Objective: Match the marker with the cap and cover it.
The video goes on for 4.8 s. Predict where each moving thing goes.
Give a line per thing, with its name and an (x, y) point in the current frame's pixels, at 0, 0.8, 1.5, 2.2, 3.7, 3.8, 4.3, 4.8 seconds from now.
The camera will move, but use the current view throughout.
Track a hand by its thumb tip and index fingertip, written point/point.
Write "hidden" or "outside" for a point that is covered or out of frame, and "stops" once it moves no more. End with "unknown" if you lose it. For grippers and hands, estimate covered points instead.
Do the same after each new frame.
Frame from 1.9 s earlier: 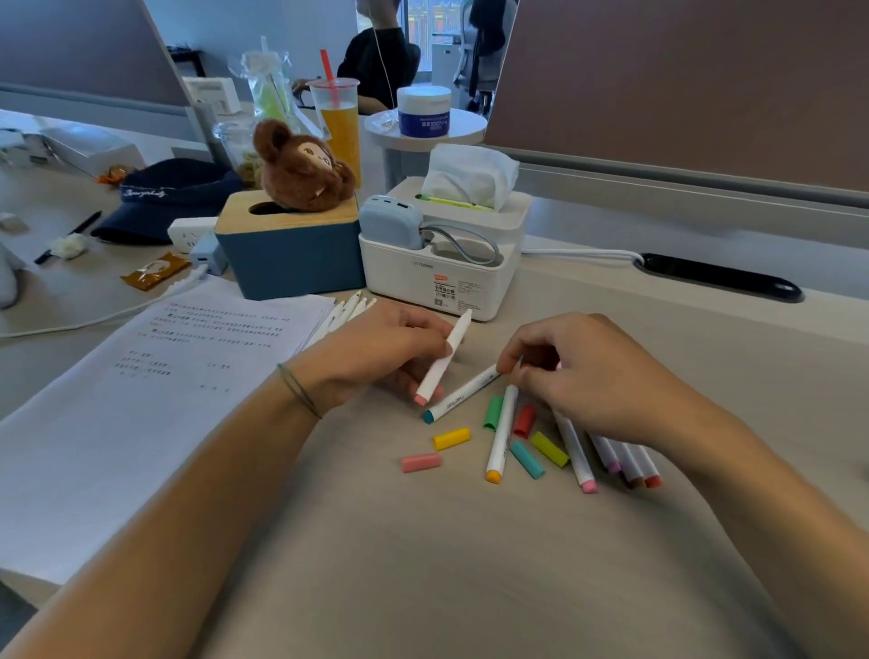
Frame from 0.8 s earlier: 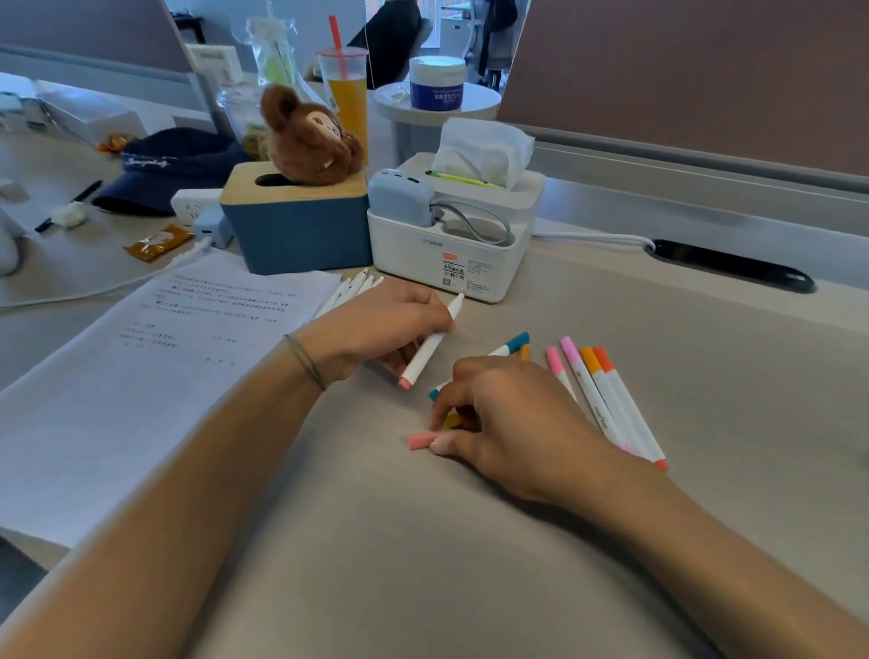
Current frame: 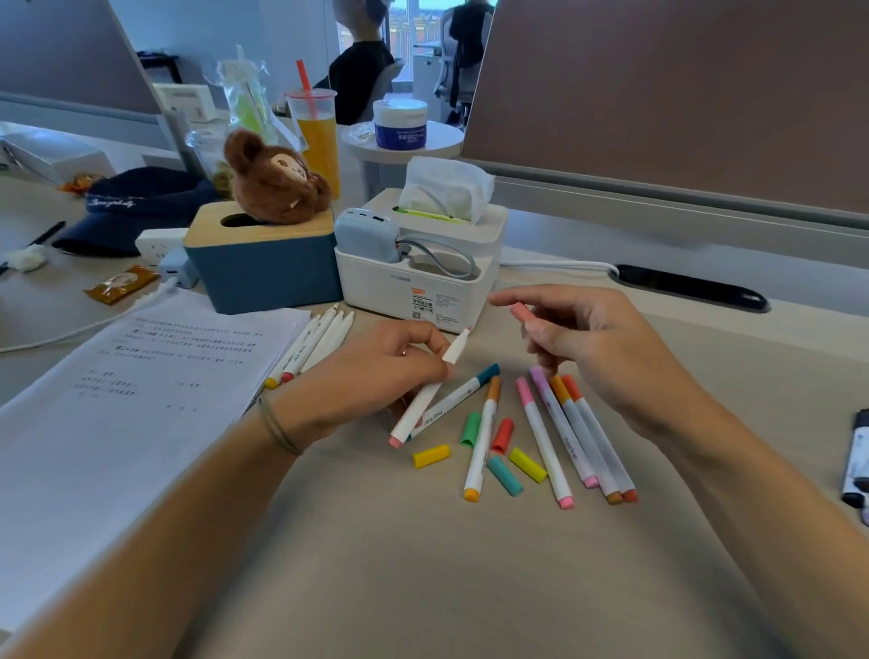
white marker with salmon pink end: (429, 389) (446, 399) (472, 404) (620, 427) hidden (637, 462) stops
salmon pink cap: (521, 314) (507, 335) (499, 332) (579, 368) hidden hidden hidden hidden
white marker with teal end: (333, 341) (333, 341) (333, 341) (333, 341) (380, 368) (402, 375) (420, 384) (413, 385)
left hand: (452, 362)/(457, 366) (470, 377)/(479, 370) (486, 396)/(456, 375) (478, 379)/(452, 377) (391, 360)/(382, 343) (412, 367)/(408, 344) (429, 374)/(445, 372) (435, 360)/(442, 380)
right hand: (523, 315)/(490, 306) (520, 323)/(504, 324) (472, 368)/(505, 319) (582, 379)/(561, 354) (486, 362)/(462, 366) (484, 367)/(462, 372) (499, 411)/(485, 414) (450, 438)/(467, 406)

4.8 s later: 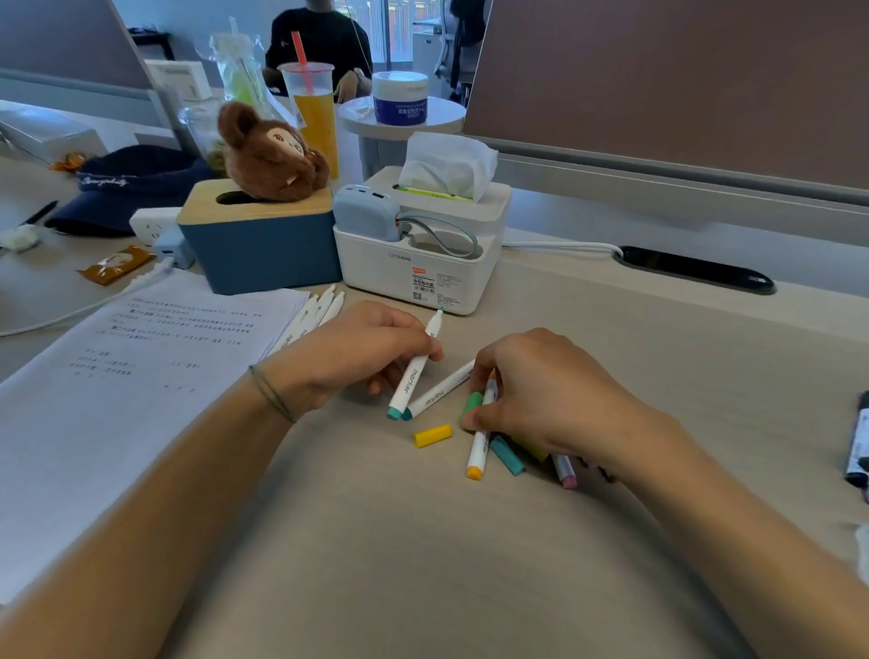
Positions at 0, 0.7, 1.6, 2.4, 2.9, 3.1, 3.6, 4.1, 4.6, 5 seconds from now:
white marker with teal end: (415, 364) (438, 377) (445, 371) (495, 393) (497, 408) (506, 410) (493, 436) stops
green cap: (472, 404) (513, 300) (482, 302) (486, 313) (502, 327) (505, 331) (505, 380) (505, 380) (505, 380) (505, 371)
white marker with green end: (324, 325) (324, 325) (324, 325) (324, 325) (324, 325) (324, 325) (329, 315) (333, 307) (359, 321) (443, 325)
left hand: (437, 340)/(444, 360) (472, 361)/(477, 374) (466, 353)/(448, 350) (478, 349)/(468, 356) (474, 358)/(473, 365) (457, 344)/(454, 353) (349, 307)/(335, 317) (343, 316)/(319, 316) (354, 324)/(325, 324) (432, 321)/(441, 322)
right hand: (453, 418)/(469, 387) (507, 316)/(512, 294) (459, 345)/(487, 290) (482, 336)/(484, 304) (496, 345)/(500, 321) (501, 348)/(503, 327) (482, 338)/(488, 340) (487, 334)/(478, 340) (511, 363)/(518, 381) (493, 370)/(527, 391)

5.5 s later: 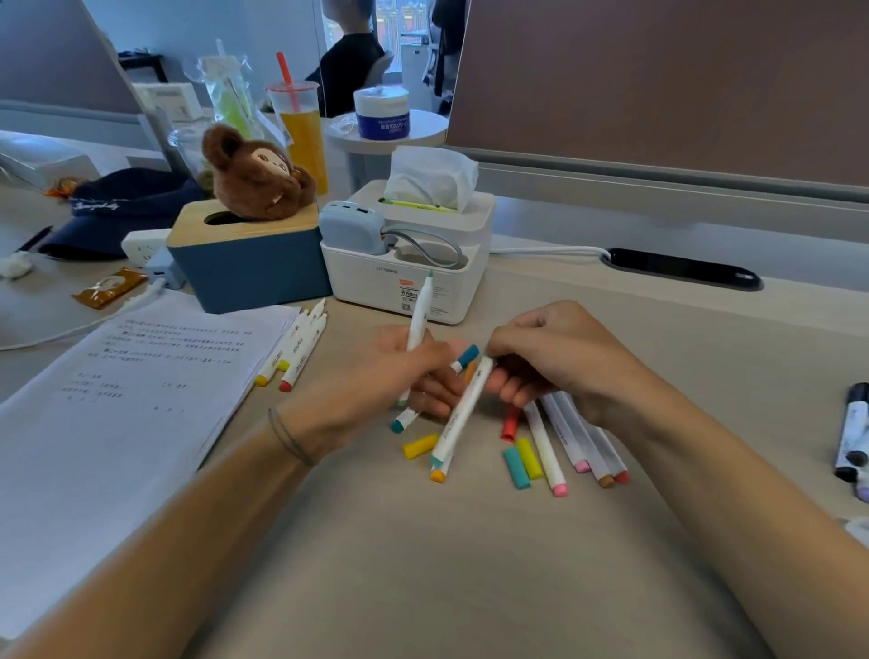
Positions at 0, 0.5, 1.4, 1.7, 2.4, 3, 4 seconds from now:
white marker with teal end: (462, 410) (444, 394) (448, 380) (454, 394) (465, 399) hidden (435, 393)
green cap: (489, 368) (488, 356) (518, 342) (521, 326) (477, 336) (475, 310) (555, 361)
white marker with green end: (415, 336) (432, 345) (420, 346) (435, 361) (439, 372) (437, 367) (608, 419)
left hand: (464, 345)/(446, 369) (462, 392)/(428, 382) (444, 389)/(420, 382) (450, 404)/(432, 397) (460, 411)/(439, 400) (465, 396)/(456, 403) (466, 385)/(435, 380)
right hand: (492, 354)/(486, 372) (481, 344)/(484, 362) (518, 329)/(518, 346) (528, 307)/(520, 315) (481, 322)/(500, 310) (452, 339)/(488, 299) (550, 372)/(557, 346)

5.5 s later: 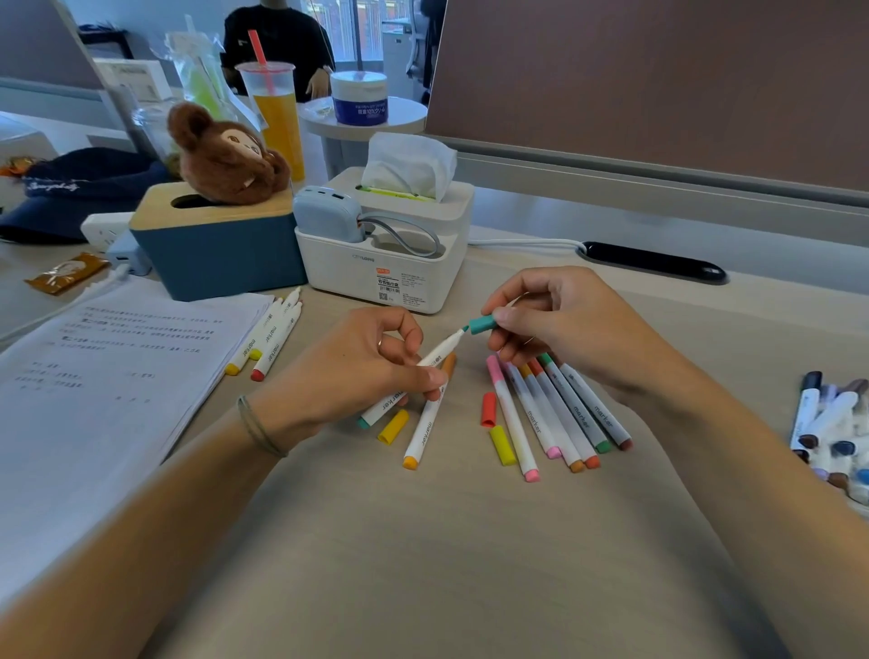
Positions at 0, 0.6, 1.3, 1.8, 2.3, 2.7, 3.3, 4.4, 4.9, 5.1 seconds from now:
white marker with teal end: (411, 379) (416, 379) (457, 334) (517, 388) (493, 424) stops
teal cap: (482, 323) (467, 332) (485, 276) (518, 323) (475, 353) stops
white marker with red end: (277, 342) (277, 342) (277, 342) (277, 342) (298, 345) (315, 346) (343, 349) (387, 375) stops
red cap: (489, 409) (489, 409) (489, 409) (489, 409) (489, 409) (489, 409) (489, 409) (474, 392) (471, 315) (464, 319)
left hand: (445, 376)/(420, 360) (453, 378)/(421, 362) (464, 393)/(427, 384) (448, 368)/(409, 381) (381, 339)/(359, 351) (287, 317)/(283, 313) (354, 341)/(358, 308) (410, 348)/(431, 339) (427, 359)/(441, 346) (430, 357)/(443, 344)
right hand: (501, 314)/(489, 319) (477, 318)/(465, 316) (455, 334)/(473, 246) (504, 343)/(503, 294) (475, 327)/(465, 294) (421, 337)/(383, 321) (427, 353)/(397, 349) (480, 398)/(473, 386) (484, 303)/(485, 304) (475, 306)/(476, 309)

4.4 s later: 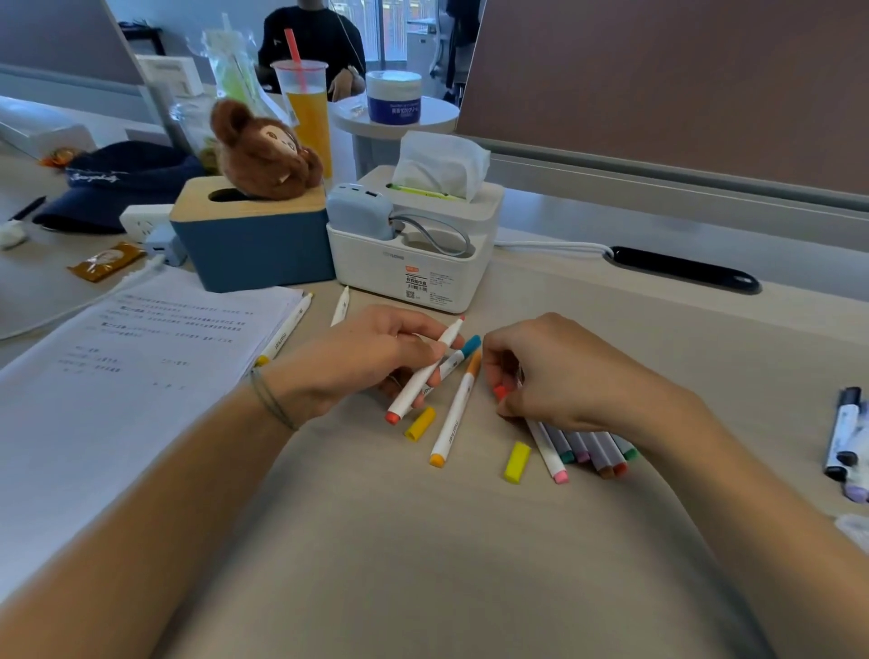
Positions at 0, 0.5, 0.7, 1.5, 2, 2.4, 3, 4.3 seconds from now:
white marker with red end: (424, 372) (433, 377) (433, 376) (451, 385) (532, 413) (493, 440) stops
red cap: (501, 393) (501, 316) (494, 320) (480, 309) (520, 346) (483, 370) stops
white marker with lime yellow end: (341, 308) (341, 308) (341, 308) (341, 308) (357, 330) (368, 344) (379, 359) (399, 367)
lime yellow cap: (516, 462) (516, 462) (516, 462) (516, 462) (516, 462) (516, 462) (516, 462) (494, 322)
left hand: (439, 346)/(459, 339) (457, 358)/(470, 345) (459, 357)/(473, 344) (473, 364)/(441, 353) (399, 309)/(389, 324) (363, 310)/(341, 313) (401, 345)/(404, 322) (431, 343)/(443, 346)
right hand: (507, 399)/(501, 387) (515, 304)/(516, 305) (506, 308)/(507, 311) (462, 339)/(486, 300) (499, 362)/(506, 334) (498, 352)/(509, 336) (473, 356)/(479, 358) (513, 319)/(499, 307)

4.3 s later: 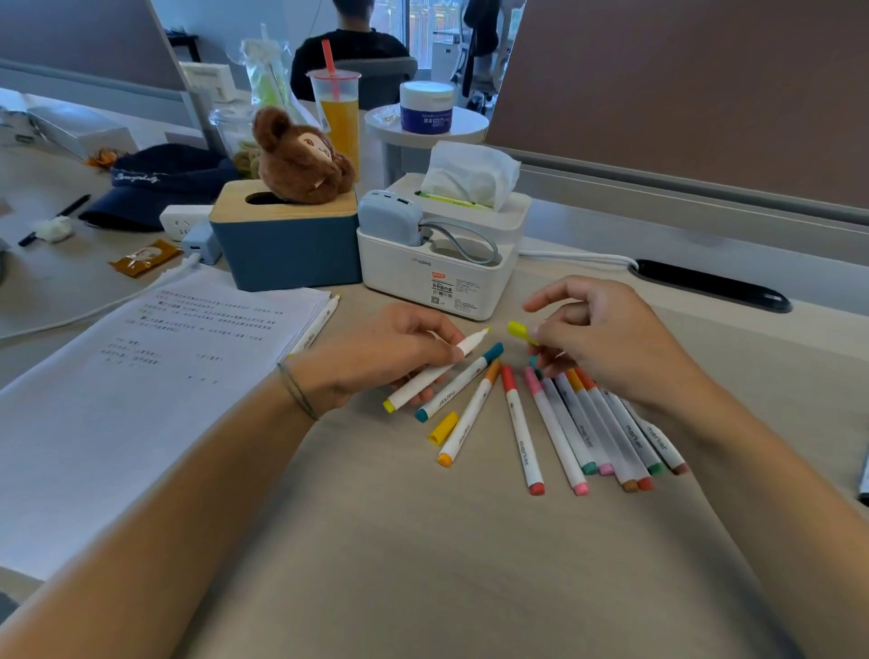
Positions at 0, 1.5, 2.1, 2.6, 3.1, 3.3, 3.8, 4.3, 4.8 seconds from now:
white marker with lime yellow end: (434, 371) (533, 388) (529, 433) stops
lime yellow cap: (520, 330) (515, 315) (517, 369) stops
white marker with golden yellow end: (316, 326) (316, 326) (333, 315) (341, 310) (421, 339) (409, 342) (449, 347) (455, 360) (454, 382)
golden yellow cap: (444, 428) (444, 428) (444, 428) (444, 428) (444, 426) (450, 406) (519, 314) (502, 332) (497, 317)
left hand: (457, 349)/(469, 352) (503, 348)/(480, 348) (354, 308)/(348, 306) (332, 316)/(335, 299) (419, 319)/(438, 299) (411, 323)/(425, 302) (444, 349)/(473, 331) (459, 360)/(479, 331) (473, 380)/(442, 356)
right hand: (540, 329)/(526, 316) (501, 331)/(514, 300) (511, 359)/(520, 336) (476, 369)/(471, 363) (410, 431)/(425, 396) (437, 411)/(426, 396) (538, 311)/(515, 303) (504, 320)/(493, 317) (464, 346)/(500, 298)

